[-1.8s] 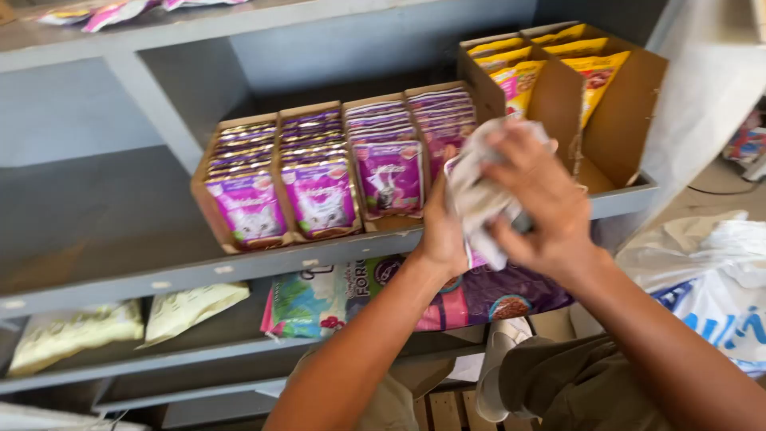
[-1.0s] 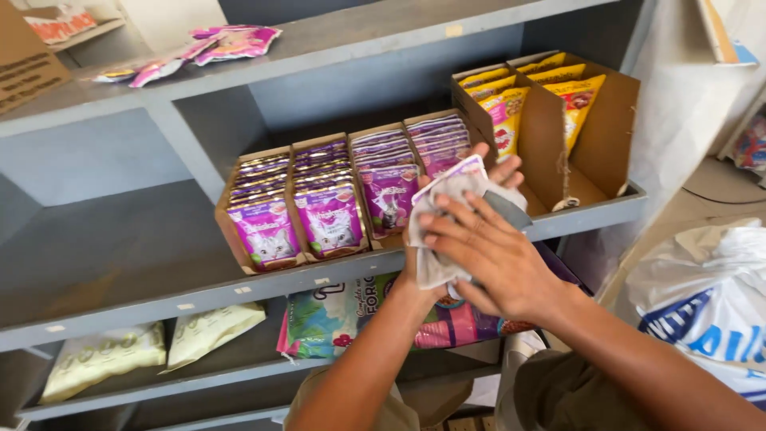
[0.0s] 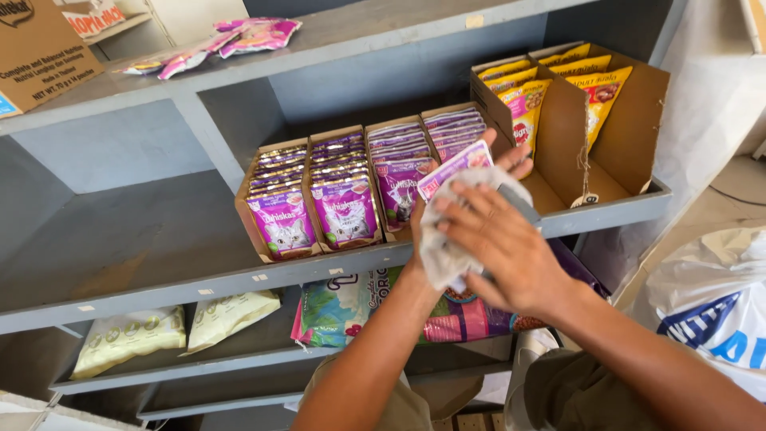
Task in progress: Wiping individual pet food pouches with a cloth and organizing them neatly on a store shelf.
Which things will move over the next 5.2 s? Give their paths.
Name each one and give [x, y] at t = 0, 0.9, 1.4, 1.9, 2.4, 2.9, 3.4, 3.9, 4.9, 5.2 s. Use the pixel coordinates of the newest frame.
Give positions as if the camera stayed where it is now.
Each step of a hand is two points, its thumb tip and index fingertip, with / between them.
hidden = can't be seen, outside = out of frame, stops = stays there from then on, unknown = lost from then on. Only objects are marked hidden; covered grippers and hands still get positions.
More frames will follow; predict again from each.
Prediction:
grey cloth with striped lining: [467, 224] [473, 213] [468, 230] [499, 232] [508, 220] [463, 203] [449, 211] [448, 215] [453, 233] [444, 236]
purple Whiskas pouch: [461, 186] [447, 194] [460, 191] [467, 183] [418, 175] [446, 177] [445, 176] [444, 175] [450, 181] [437, 181]
left hand: [444, 185]/[494, 133] [442, 166]/[508, 143] [462, 187]/[499, 153] [444, 177]/[442, 116] [392, 173]/[420, 137] [414, 172]/[479, 157] [441, 186]/[467, 164] [442, 201]/[473, 150] [385, 169]/[485, 139] [377, 174]/[451, 129]
right hand: [455, 267]/[439, 226] [472, 248]/[453, 202] [453, 287]/[429, 245] [466, 247]/[479, 184] [534, 186]/[513, 183] [458, 246]/[465, 207] [447, 246]/[440, 195] [436, 258]/[432, 204] [438, 283]/[421, 228] [441, 282]/[424, 233]

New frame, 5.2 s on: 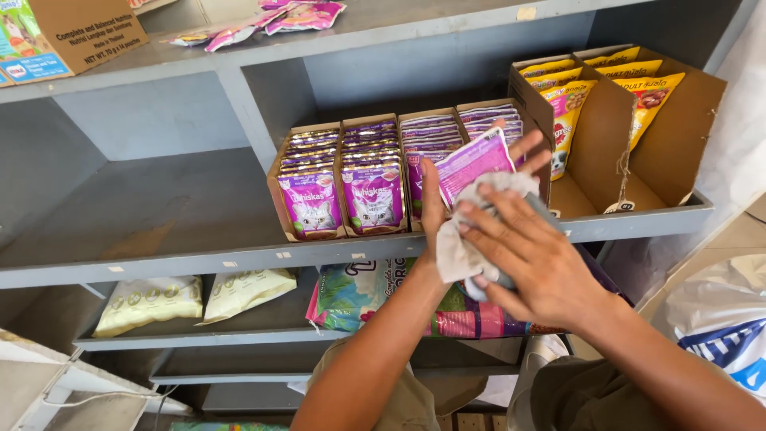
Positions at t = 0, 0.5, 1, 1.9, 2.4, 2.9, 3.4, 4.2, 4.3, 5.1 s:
grey cloth with striped lining: [485, 230] [495, 210] [487, 227] [485, 244] [567, 221] [493, 237] [574, 211] [508, 229] [490, 226] [542, 259]
purple Whiskas pouch: [479, 174] [487, 166] [482, 168] [448, 173] [483, 191] [519, 166] [533, 166] [499, 177] [513, 159] [491, 191]
left hand: [418, 162]/[499, 121] [440, 158]/[516, 161] [421, 151]/[510, 116] [374, 161]/[454, 107] [408, 158]/[497, 119] [490, 167]/[534, 137] [510, 171]/[479, 108] [465, 167]/[509, 167] [466, 169]/[510, 167] [475, 198]/[480, 184]
right hand: [477, 277]/[464, 225] [494, 242]/[490, 179] [474, 275]/[465, 213] [483, 266]/[482, 210] [549, 250]/[563, 196] [479, 264]/[466, 219] [532, 217]/[543, 206] [521, 263]/[531, 174] [489, 256]/[495, 189] [531, 240]/[522, 227]

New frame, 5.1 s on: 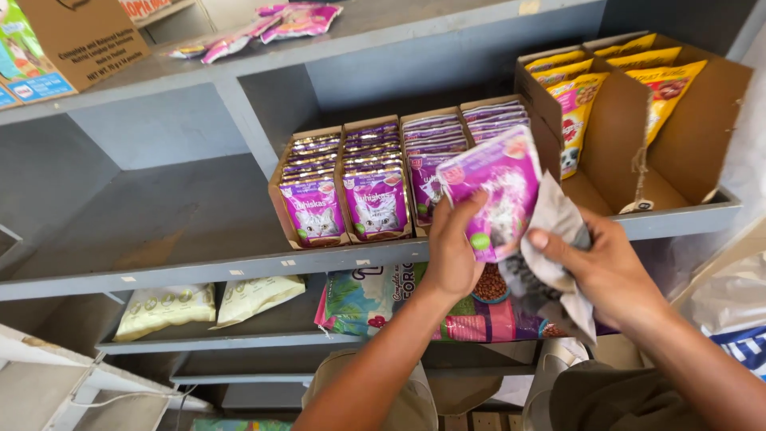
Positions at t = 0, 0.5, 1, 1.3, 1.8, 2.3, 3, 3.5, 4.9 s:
grey cloth with striped lining: [551, 261] [596, 297] [546, 374] [549, 334] [524, 280] [522, 275] [521, 270] [524, 266] [587, 153]
purple Whiskas pouch: [493, 194] [539, 222] [544, 103] [514, 164] [530, 182] [516, 167] [516, 157] [506, 105] [506, 105]
purple Whiskas pouch: [236, 42] [236, 42] [236, 42] [236, 42] [236, 42] [236, 42] [236, 42] [236, 42] [476, 120]
left hand: [478, 201]/[484, 187] [533, 229]/[560, 208] [537, 96]/[543, 76] [502, 155]/[513, 143] [508, 177]/[516, 131] [502, 156]/[510, 118] [513, 153]/[511, 129] [453, 10]/[435, 30] [484, 136]/[474, 101]
right hand: [539, 242]/[530, 228] [575, 300]/[566, 272] [570, 354]/[552, 316] [559, 349]/[540, 315] [542, 300]/[532, 226] [531, 293]/[533, 225] [536, 290]/[538, 229] [536, 237]/[527, 237] [641, 100]/[591, 100]

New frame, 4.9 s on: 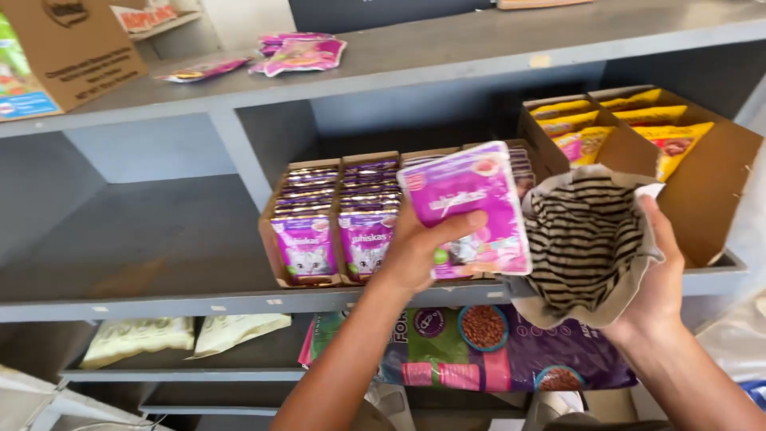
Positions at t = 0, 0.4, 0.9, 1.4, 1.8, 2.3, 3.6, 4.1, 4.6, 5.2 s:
grey cloth with striped lining: [586, 245] [669, 237] [498, 263] [494, 257] [509, 251] [485, 275] [485, 275] [504, 259] [480, 286] [492, 283]
purple Whiskas pouch: [467, 213] [510, 237] [538, 194] [526, 199] [517, 202] [506, 207] [521, 209] [480, 234] [479, 224] [486, 215]
left hand: [476, 226]/[467, 184] [448, 187]/[531, 155] [443, 203]/[507, 181] [485, 210]/[545, 185] [462, 213]/[517, 199] [472, 201]/[542, 174] [453, 197]/[543, 181] [425, 208]/[526, 192] [416, 198]/[494, 164] [455, 205]/[520, 163]
right hand: [645, 199]/[591, 189] [693, 271]/[649, 192] [478, 323]/[479, 252] [476, 305]/[463, 249] [490, 290]/[495, 226] [467, 336]/[460, 273] [457, 330]/[455, 263] [493, 288]/[512, 219] [479, 326]/[461, 266] [489, 303]/[489, 242]

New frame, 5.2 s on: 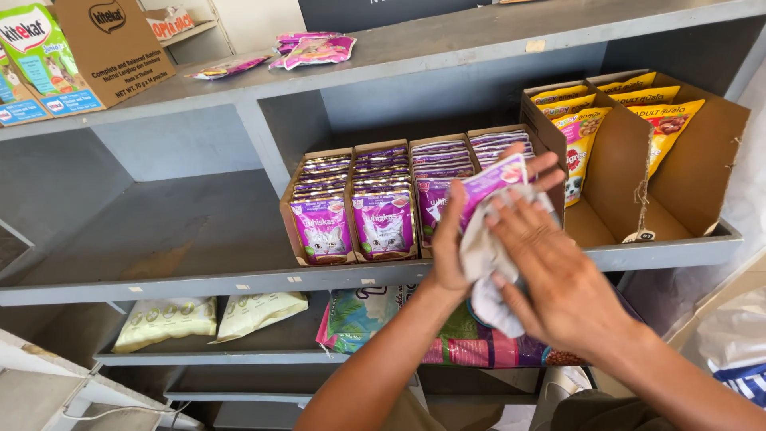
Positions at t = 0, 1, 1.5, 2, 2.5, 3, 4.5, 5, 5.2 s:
grey cloth with striped lining: [497, 257] [480, 284] [498, 269] [503, 264] [506, 265] [581, 243] [493, 263] [514, 243] [494, 253]
purple Whiskas pouch: [491, 189] [450, 200] [450, 201] [452, 202] [453, 204] [495, 219] [499, 198] stops
left hand: [460, 182]/[522, 142] [377, 181]/[444, 128] [381, 179]/[448, 128] [386, 177]/[455, 126] [386, 179]/[452, 132] [422, 172]/[515, 133] [465, 182]/[535, 169] [475, 190]/[544, 166] [459, 187]/[530, 159]
right hand: [494, 277]/[494, 217] [485, 300]/[482, 248] [488, 290]/[491, 234] [506, 268]/[508, 221] [509, 268]/[513, 218] [532, 257]/[564, 253] [487, 301]/[469, 259] [497, 263]/[501, 205] [488, 297]/[470, 261]

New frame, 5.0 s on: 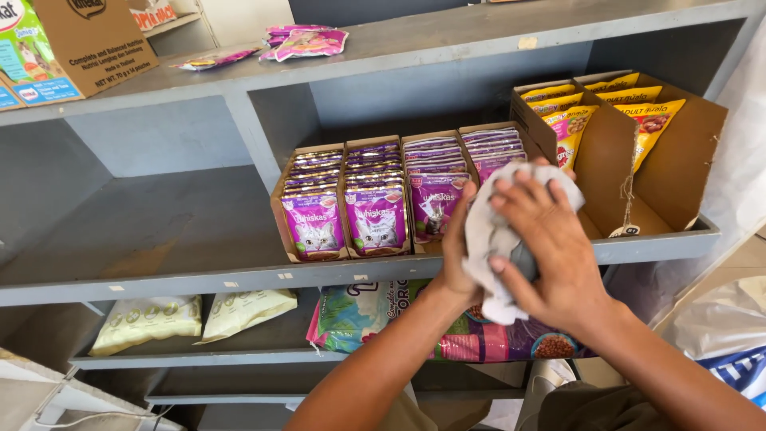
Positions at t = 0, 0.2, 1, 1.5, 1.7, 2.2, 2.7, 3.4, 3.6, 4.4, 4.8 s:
grey cloth with striped lining: [509, 239] [489, 250] [506, 226] [509, 229] [499, 249] [515, 243] [516, 263] [525, 239] [498, 250] [503, 251] [489, 253]
purple Whiskas pouch: [490, 193] [489, 193] [476, 224] [479, 229] [487, 195] [474, 216] [464, 209] [487, 215] [487, 212] [485, 197] [501, 192]
left hand: [470, 187]/[537, 164] [454, 184]/[524, 157] [447, 188]/[524, 163] [448, 199]/[522, 170] [427, 191]/[516, 153] [416, 187]/[506, 140] [398, 177]/[474, 130] [444, 181]/[520, 156] [439, 182]/[538, 161] [465, 186]/[526, 151] [459, 186]/[526, 173]
right hand: [492, 260]/[496, 202] [482, 294]/[465, 258] [499, 243]/[503, 193] [505, 245]/[502, 193] [485, 280]/[470, 237] [504, 256]/[496, 213] [508, 290]/[500, 248] [515, 294]/[501, 251] [481, 274]/[475, 216] [484, 276]/[473, 223] [468, 306]/[446, 260]

